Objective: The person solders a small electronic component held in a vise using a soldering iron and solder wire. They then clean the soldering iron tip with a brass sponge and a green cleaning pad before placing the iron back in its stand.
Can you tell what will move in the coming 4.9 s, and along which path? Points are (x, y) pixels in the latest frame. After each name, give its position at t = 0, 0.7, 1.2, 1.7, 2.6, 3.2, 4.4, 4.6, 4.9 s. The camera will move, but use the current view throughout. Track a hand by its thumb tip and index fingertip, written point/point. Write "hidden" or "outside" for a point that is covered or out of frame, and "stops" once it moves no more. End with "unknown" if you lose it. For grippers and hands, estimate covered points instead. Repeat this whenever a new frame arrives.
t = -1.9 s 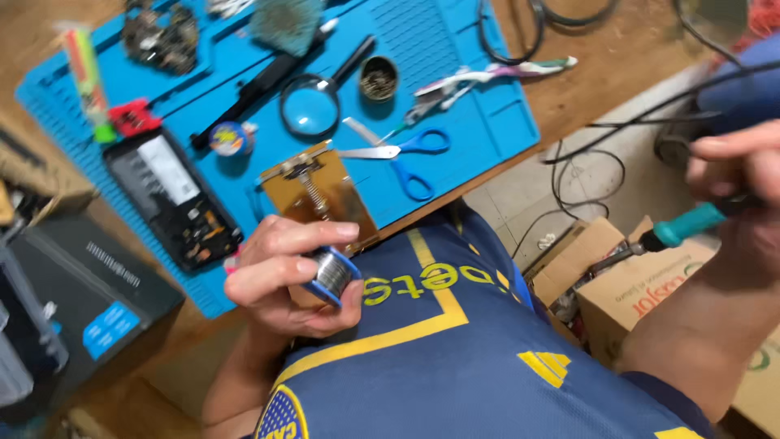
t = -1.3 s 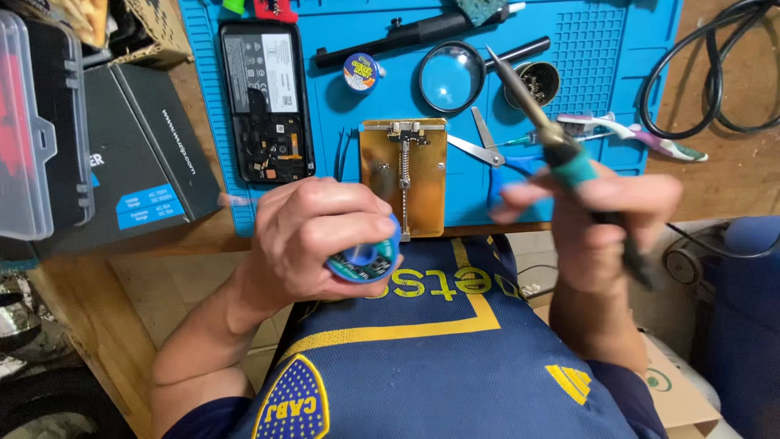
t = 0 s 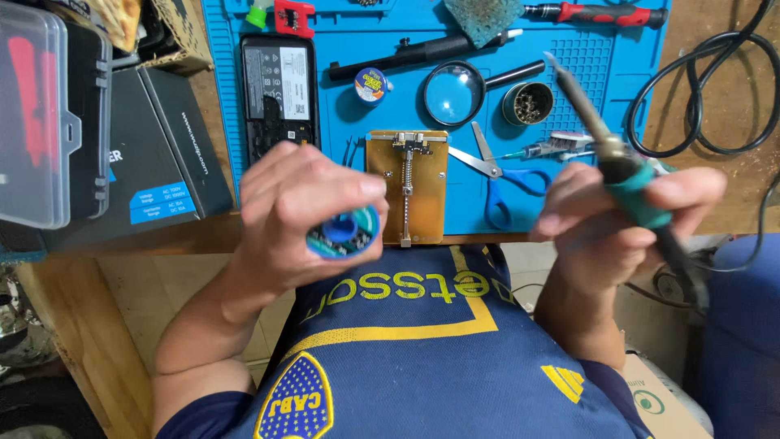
soldering iron with teal grip: (634, 193) (556, 173) (548, 180) stops
blue spool of solder wire: (342, 229) (347, 181) (347, 184) (351, 184) (352, 186) (356, 184) (358, 191) stops
left hand: (388, 193)/(366, 188) (379, 147)/(365, 132) (380, 150)/(365, 141) (383, 150)/(369, 140) (387, 153)/(370, 144) (390, 153)/(372, 143) (393, 160)/(378, 150) stops
right hand: (644, 237)/(643, 199) (579, 181)/(578, 162) (580, 186)/(577, 168) (572, 184)/(572, 165) stops

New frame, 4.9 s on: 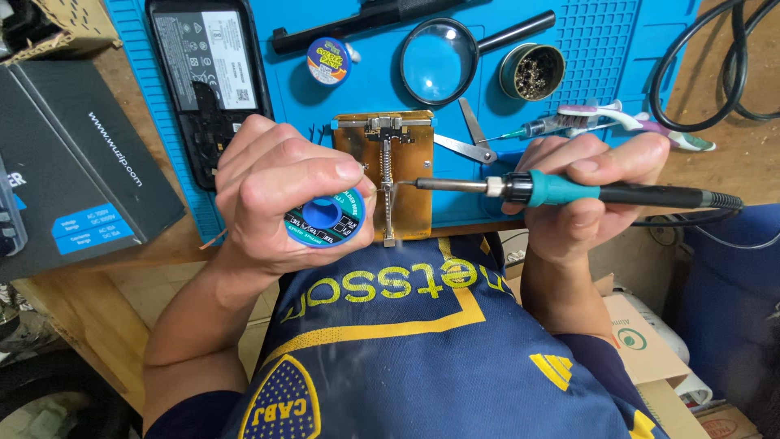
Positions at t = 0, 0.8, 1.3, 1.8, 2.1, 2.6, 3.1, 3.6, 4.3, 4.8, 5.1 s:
soldering iron with teal grip: (557, 190) (605, 193) (520, 191) (533, 177) (564, 179) (563, 189) (583, 183) (517, 206) (508, 203) stops
blue spool of solder wire: (323, 216) (250, 204) (301, 218) (318, 214) (350, 262) (371, 261) (366, 256) (339, 278) (326, 273) (330, 269) (332, 267)
left hand: (364, 164)/(340, 167) (313, 171)/(262, 159) (328, 173)/(333, 190) (359, 202)/(364, 194) (391, 247)/(390, 232) (405, 267)/(415, 235) (395, 253)/(398, 226) (386, 270)/(376, 261) (359, 260)/(361, 275) (365, 259)/(365, 270) (370, 258)/(366, 269)
right hand: (586, 208)/(587, 173) (599, 215)/(627, 178) (514, 202)/(541, 183) (527, 184)/(549, 170) (563, 183)/(583, 166) (563, 195)/(580, 175) (597, 190)/(598, 169) (510, 217)/(532, 197) (497, 210)/(517, 192) (493, 210)/(513, 192) (499, 209)/(521, 191)

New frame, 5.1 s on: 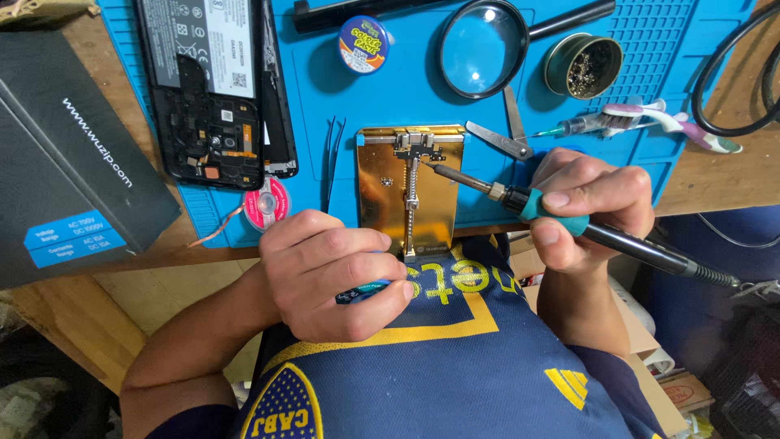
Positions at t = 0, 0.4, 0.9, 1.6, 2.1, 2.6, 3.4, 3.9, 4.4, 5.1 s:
soldering iron with teal grip: (551, 211) (550, 210) (558, 210) (549, 210) (553, 209) (555, 210) (559, 214) (557, 215) (584, 217) (580, 250)
left hand: (405, 278)/(402, 291) (404, 274)/(401, 290) (404, 274)/(403, 289) (407, 271)/(403, 287) (408, 270)/(404, 286) (406, 271)/(402, 287) (407, 272)/(403, 286) (405, 272)/(405, 286) (399, 278)/(397, 283) (393, 246)/(403, 258)
right hand: (539, 221)/(563, 202) (540, 220)/(566, 200) (551, 219)/(577, 202) (540, 219)/(566, 202) (543, 220)/(570, 202) (545, 220)/(574, 203) (551, 223)/(580, 209) (548, 224)/(580, 211) (581, 225)/(608, 212) (582, 263)/(592, 237)

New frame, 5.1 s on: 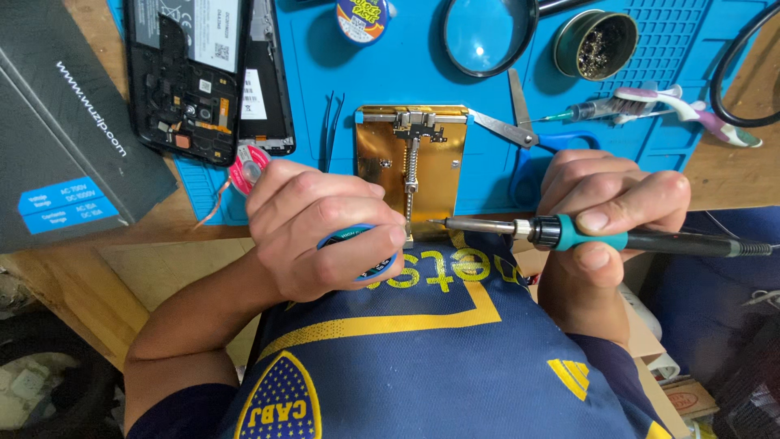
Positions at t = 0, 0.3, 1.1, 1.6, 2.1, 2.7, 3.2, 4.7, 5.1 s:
soldering iron with teal grip: (585, 234) (581, 234) (580, 235) (595, 216) (555, 213) (555, 213) (553, 210) (756, 251) outside
blue spool of solder wire: (360, 252) (361, 251) (362, 250) (361, 254) (364, 255) (364, 255) (364, 256) (412, 224) (599, 87)
left hand: (389, 221)/(399, 234) (387, 215)/(400, 235) (388, 208)/(402, 234) (391, 215)/(403, 238) (400, 226)/(408, 236) (403, 228)/(406, 236) (404, 239)/(406, 238) (490, 265)/(480, 207) (608, 150)/outside
right hand: (586, 247)/(599, 221) (585, 246)/(595, 222) (581, 246)/(594, 221) (594, 222)/(617, 205) (544, 219)/(575, 205) (544, 217)/(574, 206) (544, 215)/(573, 203) (705, 297)/(732, 257) (761, 286)/(779, 240)

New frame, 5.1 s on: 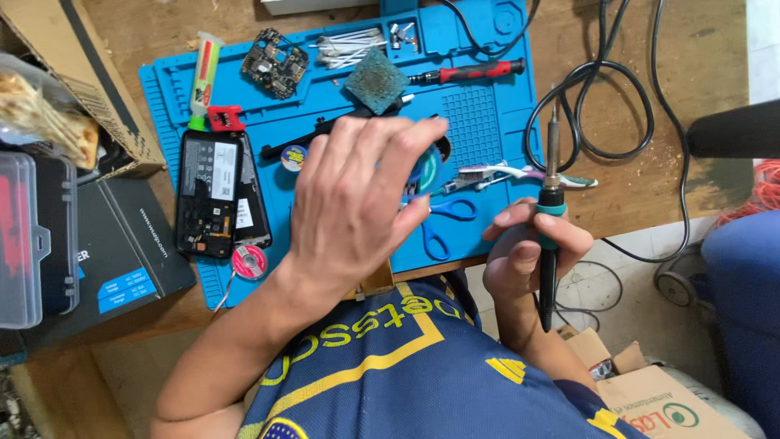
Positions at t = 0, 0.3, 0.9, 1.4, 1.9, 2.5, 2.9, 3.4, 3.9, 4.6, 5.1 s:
soldering iron with teal grip: (551, 213) (563, 211) (555, 207) (445, 226) (436, 219) (435, 219) (417, 246) (431, 246) (441, 235) (465, 220) (448, 256)
blue spool of solder wire: (422, 168) (441, 153) (475, 127) stops
pink spool of copper desoldering wick: (249, 261) (249, 261) (249, 261) (249, 261) (249, 261) (282, 297) (326, 304) (348, 297) (332, 294) hidden hidden
left hand: (418, 192)/(438, 123) (498, 125)/(536, 95) (447, 278)/(433, 270) (233, 284)/(206, 244) (214, 257)/(232, 248) (283, 288)/(259, 282) (317, 309)/(309, 286) (366, 290)/(367, 264) (345, 265)/(342, 267) (315, 239)/(328, 241) (323, 225)/(328, 226)
right hand: (533, 247)/(541, 222) (543, 239)/(553, 221) (549, 245)/(551, 216) (440, 266)/(438, 235) (427, 244)/(429, 237) (396, 256)/(418, 243) (364, 298)/(394, 276) (377, 281)/(403, 270) (383, 267)/(414, 260) (425, 249)/(432, 243) (437, 269)/(463, 243)

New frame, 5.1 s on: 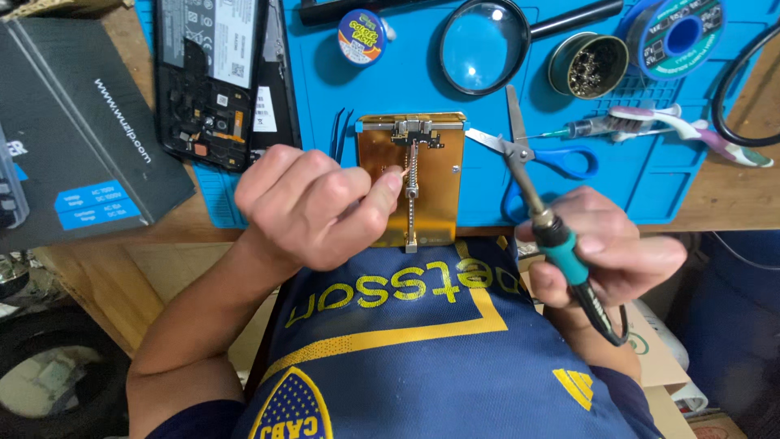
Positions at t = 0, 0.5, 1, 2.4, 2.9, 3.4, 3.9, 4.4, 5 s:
soldering iron with teal grip: (563, 256) (513, 247) (513, 242) (503, 236) (501, 236) (523, 237) (525, 242) (519, 241) (551, 219)
left hand: (389, 173)/(396, 175) (401, 185)/(399, 174) (397, 186)/(395, 173) (382, 173)/(378, 181) (388, 174)/(377, 190) (390, 181)/(383, 185) (386, 165)/(377, 173) (375, 140)/(389, 153) (406, 258)/(393, 281)
right hand: (540, 268)/(596, 246) (503, 256)/(532, 237) (510, 259)/(533, 234) (495, 249)/(516, 228) (492, 246)/(514, 228) (516, 252)/(540, 227) (518, 256)/(543, 234) (511, 256)/(535, 232) (530, 266)/(547, 256)

